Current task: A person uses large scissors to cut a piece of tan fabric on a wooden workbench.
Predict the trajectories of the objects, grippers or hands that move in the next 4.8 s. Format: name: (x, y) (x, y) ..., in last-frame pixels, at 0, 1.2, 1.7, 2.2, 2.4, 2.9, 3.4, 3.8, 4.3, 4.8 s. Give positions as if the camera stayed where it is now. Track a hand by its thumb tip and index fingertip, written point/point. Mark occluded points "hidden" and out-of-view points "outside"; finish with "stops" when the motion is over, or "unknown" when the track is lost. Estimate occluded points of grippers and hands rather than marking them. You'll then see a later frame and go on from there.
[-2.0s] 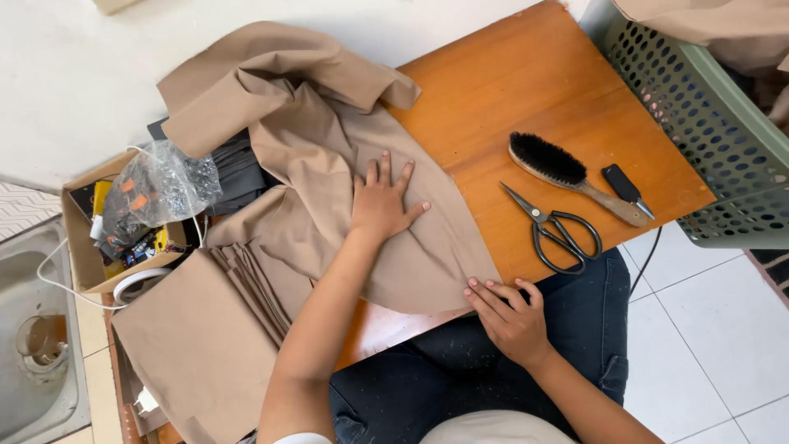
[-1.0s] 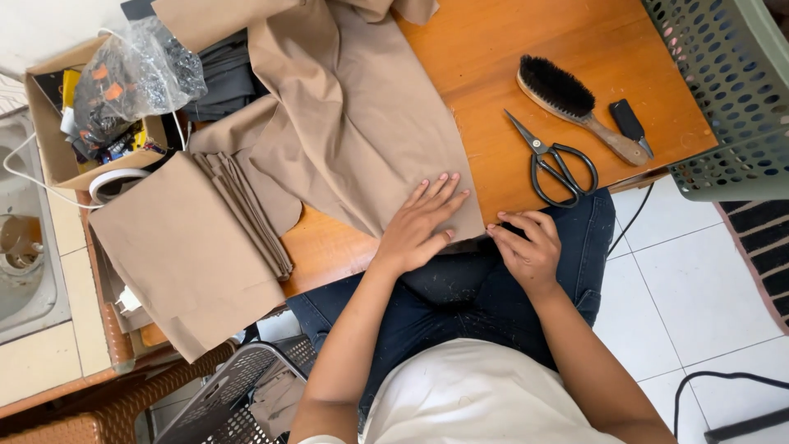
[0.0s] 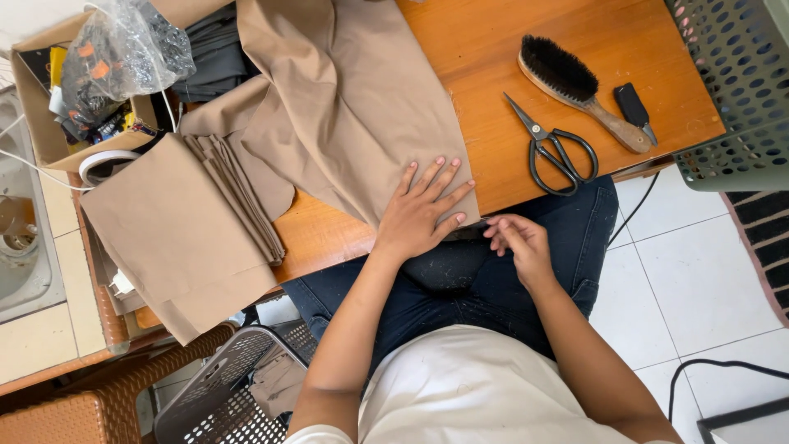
large tan fabric piece: (345, 94) (352, 107) (346, 101) (338, 108) (338, 108) (344, 111) (352, 114) (365, 133) (374, 143) (376, 149)
large black-handled scissors: (549, 146) (549, 146) (549, 146) (549, 146) (549, 146) (549, 146) (544, 153) (534, 266) (509, 270) (503, 272)
left hand: (465, 216)/(473, 184) (467, 217)/(473, 182) (460, 215)/(469, 179) (413, 205)/(435, 163) (409, 203)/(438, 173) (446, 252)/(448, 262) (464, 220)/(464, 232) (476, 221)/(478, 231) (484, 220)/(486, 223) (488, 225)/(482, 228)
right hand: (501, 221)/(491, 225) (484, 215)/(481, 230) (485, 231)/(482, 225) (497, 217)/(489, 228) (497, 218)/(475, 230) (551, 198)/(548, 200) (551, 188)/(564, 140) (533, 314)/(524, 246) (517, 302)/(493, 261) (505, 277)/(488, 268)

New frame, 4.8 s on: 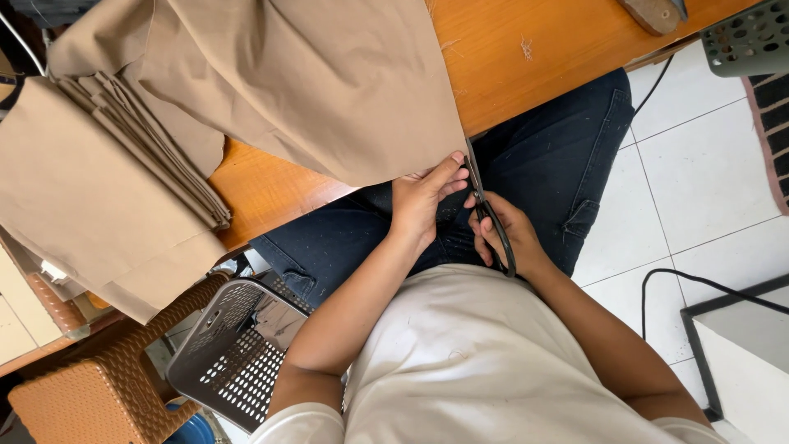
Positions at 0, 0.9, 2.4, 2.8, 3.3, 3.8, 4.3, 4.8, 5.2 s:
large black-handled scissors: (485, 207) (483, 207) (482, 207) (481, 206) (483, 206) (481, 194) (480, 189) stops
left hand: (461, 156)/(457, 158) (460, 160)/(453, 157) (468, 164)/(461, 176) (467, 167)/(460, 175) (471, 170)/(464, 176) (468, 175)/(464, 177) (466, 174)/(460, 174) (463, 174)/(455, 173) (443, 168)/(444, 180)
right hand: (484, 218)/(466, 206) (481, 217)/(467, 207) (481, 211)/(465, 210) (477, 210)/(464, 211) (484, 208)/(463, 209) (480, 190)/(461, 198) (474, 182)/(460, 193) (473, 182)/(456, 194) (482, 178)/(459, 188)

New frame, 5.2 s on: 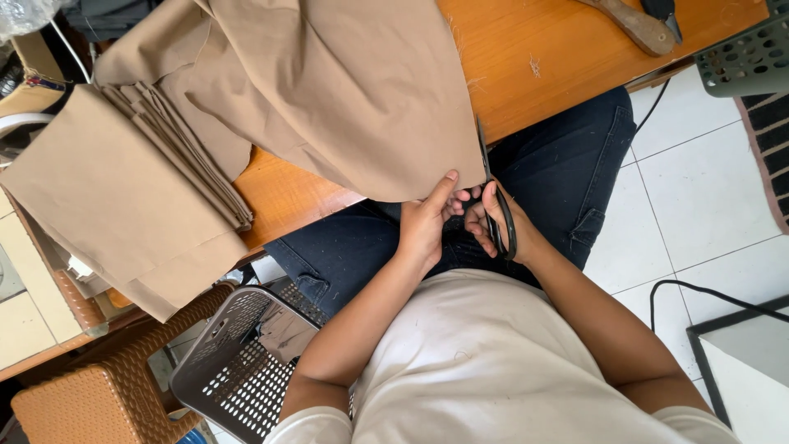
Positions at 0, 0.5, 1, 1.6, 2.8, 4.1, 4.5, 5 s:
large black-handled scissors: (492, 190) (493, 185) (491, 184) (491, 180) (488, 166) (486, 160) stops
left hand: (458, 173)/(458, 185) (461, 178)/(459, 184) (459, 179)/(460, 185) (458, 184)/(458, 187) (459, 189)/(458, 192) (459, 213)/(456, 213) stops
right hand: (494, 184)/(471, 195) (489, 179)/(468, 177) (485, 176)/(469, 171) (488, 174)/(468, 174) (481, 159)/(464, 169) (481, 151)/(462, 160) (480, 148)/(461, 170) (475, 147)/(461, 174)

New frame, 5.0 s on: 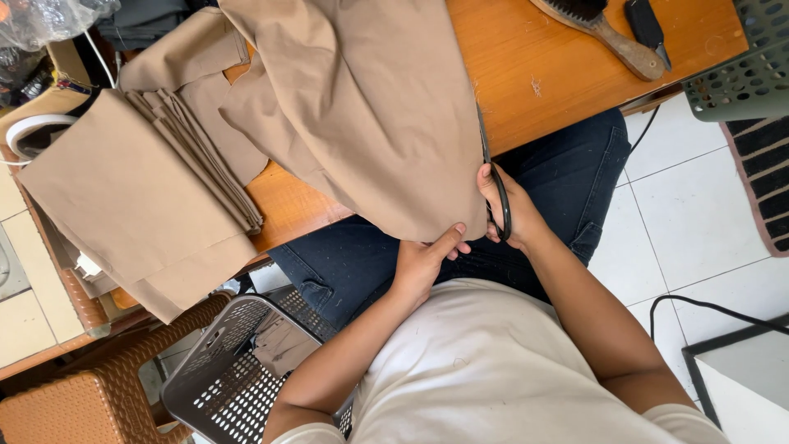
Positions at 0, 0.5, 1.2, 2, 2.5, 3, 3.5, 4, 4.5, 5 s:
large tan fabric piece: (360, 100) (361, 101) (358, 104) (360, 105) (361, 112) (362, 112) (361, 114) (361, 115) (360, 113) (357, 82)
large black-handled scissors: (491, 170) (493, 171) (490, 168) (494, 179) (491, 169) (490, 169) (489, 167) (489, 168) (497, 182) (498, 192)
left hand: (463, 224)/(460, 225) (462, 226)/(460, 228) (462, 228)/(459, 228) (461, 229)/(460, 229) (457, 244)/(456, 243) (455, 246)/(455, 246) (453, 246)/(452, 245) (453, 251)/(452, 247) (453, 284)/(447, 283) (247, 111)/(202, 102)
right hand: (483, 159)/(468, 184) (489, 160)/(469, 175) (485, 157)/(468, 179) (488, 169)/(467, 191) (484, 156)/(467, 179) (482, 157)/(468, 183) (487, 154)/(469, 185) (483, 153)/(470, 182) (482, 176)/(475, 192) (463, 211)/(479, 195)

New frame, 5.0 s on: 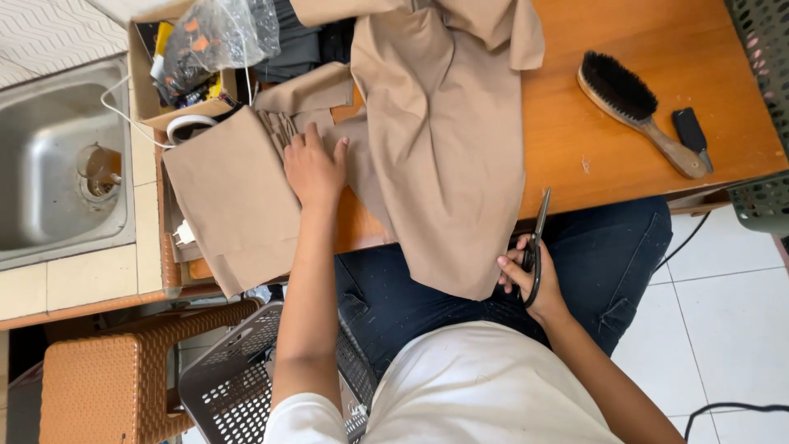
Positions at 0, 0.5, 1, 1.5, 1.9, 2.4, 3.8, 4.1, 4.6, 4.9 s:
large tan fabric piece: (432, 136) (386, 144) (405, 171) (419, 132) (435, 121) (421, 125) (398, 135) (398, 132) (400, 128) (409, 139)
large black-handled scissors: (535, 247) (536, 251) (516, 265) (496, 285) (525, 263) (535, 261) (551, 197) (544, 186) (571, 217) (552, 283)
left hand: (343, 141)/(312, 128) (170, 217)/(170, 205) (422, 122)/(405, 95) outside outside (515, 158)/(516, 124) (477, 177)/(479, 141) (487, 186)/(479, 140) (499, 223)/(490, 147) (500, 303)/(500, 285)
right hand: (500, 258)/(517, 247) (498, 263)/(518, 252) (486, 284)/(502, 267) (474, 302)/(485, 285) (497, 268)/(515, 260) (503, 271)/(518, 259) (554, 199)/(555, 188) (543, 189)/(546, 176) (537, 232)/(556, 203) (537, 282)/(522, 264)

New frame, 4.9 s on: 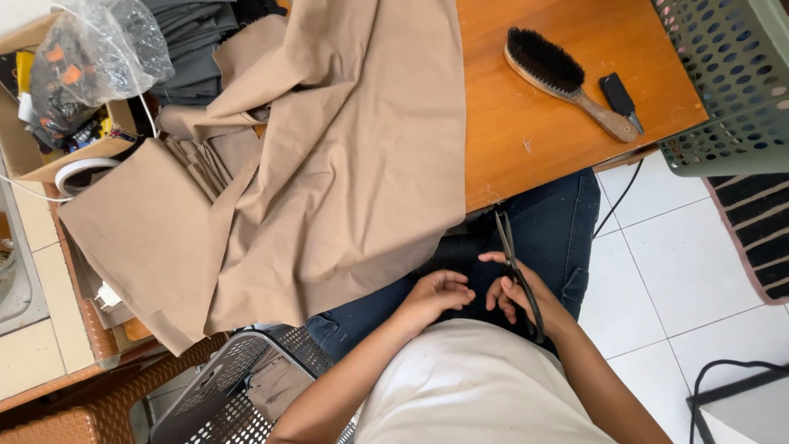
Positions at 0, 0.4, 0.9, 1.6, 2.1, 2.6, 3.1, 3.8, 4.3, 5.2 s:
large tan fabric piece: (345, 148) (347, 161) (351, 168) (353, 168) (350, 167) (353, 163) (355, 165) (353, 165) stops
large black-handled scissors: (517, 274) (509, 281) (491, 268) (484, 243) (487, 241) (486, 249) (479, 241) (475, 236) (479, 243) (489, 239)
left hand: (470, 301)/(467, 280) (424, 252)/(417, 259) (445, 271)/(443, 284) (448, 269)/(445, 288) (439, 275)/(437, 291) (430, 278)/(431, 292) (438, 284)/(436, 301) (440, 285)/(438, 301) (435, 286)/(436, 301) (424, 302)/(430, 322)
right hand: (502, 277)/(484, 258) (493, 295)/(485, 266) (482, 267)/(468, 270) (474, 232)/(464, 252) (478, 230)/(466, 249) (479, 240)/(462, 253) (472, 231)/(460, 248) (469, 214)/(447, 222) (474, 234)/(456, 246) (482, 230)/(464, 249)

